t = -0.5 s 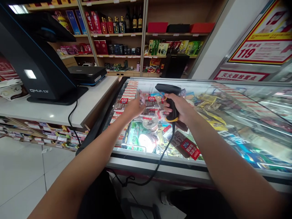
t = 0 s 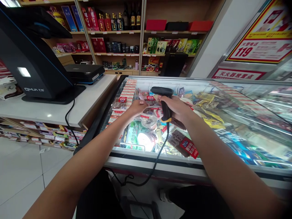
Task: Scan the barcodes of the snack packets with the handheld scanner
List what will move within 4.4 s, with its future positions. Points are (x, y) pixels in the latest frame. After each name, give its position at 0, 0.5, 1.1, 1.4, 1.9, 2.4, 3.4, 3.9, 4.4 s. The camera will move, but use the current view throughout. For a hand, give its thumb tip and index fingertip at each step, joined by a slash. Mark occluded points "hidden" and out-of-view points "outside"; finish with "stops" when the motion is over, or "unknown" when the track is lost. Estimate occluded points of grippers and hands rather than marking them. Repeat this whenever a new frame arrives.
black handheld barcode scanner: (165, 102) (163, 102) (162, 104) (164, 103) (166, 101) (165, 102) (164, 103) (174, 103) (164, 105)
clear snack packet with red label: (150, 102) (144, 101) (127, 85) (123, 92) (121, 96) (119, 100) hidden hidden hidden
clear snack packet with red label: hidden hidden (145, 108) (145, 108) (145, 108) (139, 101) (126, 87) (117, 101) (117, 101)
clear snack packet with red label: (162, 104) (162, 104) (162, 104) (162, 104) (162, 104) (162, 104) (162, 104) (162, 104) (150, 108)
left hand: (149, 104)/(148, 106) (141, 105)/(138, 97) (127, 95)/(125, 88) (119, 96)/(117, 90) (139, 103)/(132, 100) unknown
right hand: (157, 97)/(159, 100) (155, 97)/(156, 100) (153, 101)/(157, 105) (155, 99)/(158, 102) (157, 97)/(161, 100) (156, 98)/(159, 100) (154, 99)/(158, 103) (165, 101)/(169, 103) (154, 101)/(159, 104)

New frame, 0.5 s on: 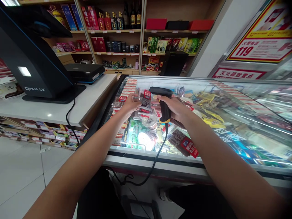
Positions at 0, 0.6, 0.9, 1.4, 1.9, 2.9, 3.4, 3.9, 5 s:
black handheld barcode scanner: (163, 102) (163, 104) (165, 102) (166, 100) (166, 101) (164, 103) (174, 103) (164, 104) (162, 104)
clear snack packet with red label: (145, 100) (128, 85) (124, 92) (122, 96) (120, 100) hidden hidden hidden hidden
clear snack packet with red label: hidden (146, 108) (146, 108) (146, 108) (139, 100) (127, 87) (118, 100) (118, 100) hidden
clear snack packet with red label: (164, 104) (164, 104) (164, 104) (164, 104) (164, 104) (164, 104) (164, 104) (151, 108) (127, 84)
left hand: (142, 104)/(138, 97) (127, 94)/(125, 88) (119, 96)/(117, 89) (139, 103)/(133, 99) unknown
right hand: (155, 97)/(157, 99) (154, 100)/(158, 104) (156, 98)/(159, 102) (158, 96)/(161, 99) (157, 97)/(160, 100) (155, 99)/(158, 103) (165, 100)/(169, 103) (155, 101)/(160, 104) (154, 105)/(157, 106)

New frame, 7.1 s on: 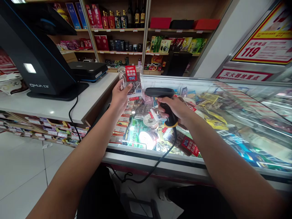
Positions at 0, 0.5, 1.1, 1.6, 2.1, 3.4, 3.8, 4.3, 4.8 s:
black handheld barcode scanner: (165, 103) (179, 102) (174, 102) (174, 100) (169, 103) (175, 98) (171, 102) stops
clear snack packet with red label: (132, 82) (121, 97) (120, 98) hidden hidden hidden hidden hidden hidden
clear snack packet with red label: hidden (165, 112) (161, 111) (135, 84) (131, 84) (121, 97) hidden hidden hidden
clear snack packet with red label: hidden hidden hidden hidden hidden (161, 111) (136, 84) stops
left hand: (134, 83)/(130, 80) (119, 95)/(116, 87) (157, 118)/(152, 103) (133, 85)/(131, 86) (130, 84)/(128, 85) (156, 111)/(154, 107) (134, 87)/(133, 84) stops
right hand: (156, 100)/(159, 103) (172, 98)/(177, 104) (168, 97)/(170, 99) (167, 96)/(167, 98) (162, 100)/(164, 103) (168, 94)/(168, 97) (164, 99)/(168, 101) (161, 99)/(166, 103) (164, 97)/(167, 101)

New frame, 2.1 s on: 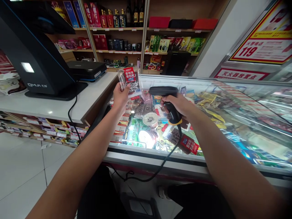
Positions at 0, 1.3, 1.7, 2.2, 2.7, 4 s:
black handheld barcode scanner: (168, 102) (174, 97) (171, 101) (170, 101) (171, 100) (179, 93)
clear snack packet with red label: (131, 83) (121, 96) hidden hidden hidden hidden
clear snack packet with red label: hidden (161, 110) (136, 83) (135, 83) (136, 84) (121, 97)
clear snack packet with red label: hidden hidden (163, 105) (163, 105) (163, 105) (161, 95)
left hand: (129, 84)/(128, 84) (155, 111)/(153, 106) (133, 86)/(133, 84) (132, 86)/(131, 83) (132, 87)/(131, 82) (156, 105)/(152, 101)
right hand: (161, 99)/(163, 102) (167, 93)/(167, 96) (163, 98)/(167, 100) (161, 98)/(166, 102) (163, 96)/(166, 100) (174, 83)/(169, 90)

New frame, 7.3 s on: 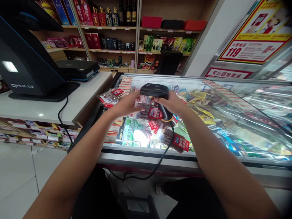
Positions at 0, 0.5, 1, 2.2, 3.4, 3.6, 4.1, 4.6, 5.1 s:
black handheld barcode scanner: (160, 100) (169, 88) (155, 101) (182, 101) (169, 89) (171, 85) (158, 100) (159, 100) (171, 113)
clear snack packet with red label: (150, 113) (130, 80) (124, 73) (138, 103) hidden hidden hidden hidden hidden
clear snack packet with red label: hidden hidden hidden (170, 106) (153, 99) (136, 79) (127, 72) (129, 74) (136, 100)
left hand: (144, 110)/(145, 98) (126, 82)/(122, 84) (123, 79)/(118, 83) (144, 112)/(145, 105) (149, 101)/(147, 96) (134, 87)/(133, 86) (127, 84)/(125, 81) (128, 85)/(127, 82) (136, 105)/(137, 98)
right hand: (154, 100)/(154, 101) (163, 89)/(162, 89) (147, 101)/(151, 101) (176, 99)/(178, 100) (161, 93)/(160, 89) (163, 86)/(165, 86) (149, 98)/(154, 100) (151, 98)/(154, 101) (163, 111)/(167, 110)

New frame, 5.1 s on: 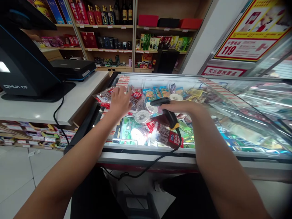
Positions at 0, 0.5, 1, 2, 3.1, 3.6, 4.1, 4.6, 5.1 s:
black handheld barcode scanner: (167, 111) (164, 103) (179, 84) (169, 101) (171, 91) (171, 90) (175, 87) (156, 100) (155, 100)
clear snack packet with red label: (157, 123) (156, 121) (136, 93) (126, 90) (130, 97) (130, 97) (130, 97) hidden hidden
clear snack packet with red label: (169, 137) (169, 137) (169, 137) (169, 137) (169, 137) (169, 141) (150, 118) (126, 79) (124, 80)
left hand: (133, 104)/(133, 97) (153, 123)/(151, 114) (134, 94)/(138, 93) (121, 89)/(125, 93) (164, 138)/(164, 122) (167, 150)/(161, 128) (148, 112)/(145, 115) (121, 82)/(121, 85) (120, 83)/(119, 84)
right hand: (159, 109)/(163, 109) (157, 102)/(159, 105) (172, 81)/(170, 88) (160, 99)/(165, 104) (165, 85)/(166, 90) (166, 86)/(166, 89) (170, 82)/(170, 86) (148, 98)/(152, 101) (148, 98)/(151, 100)

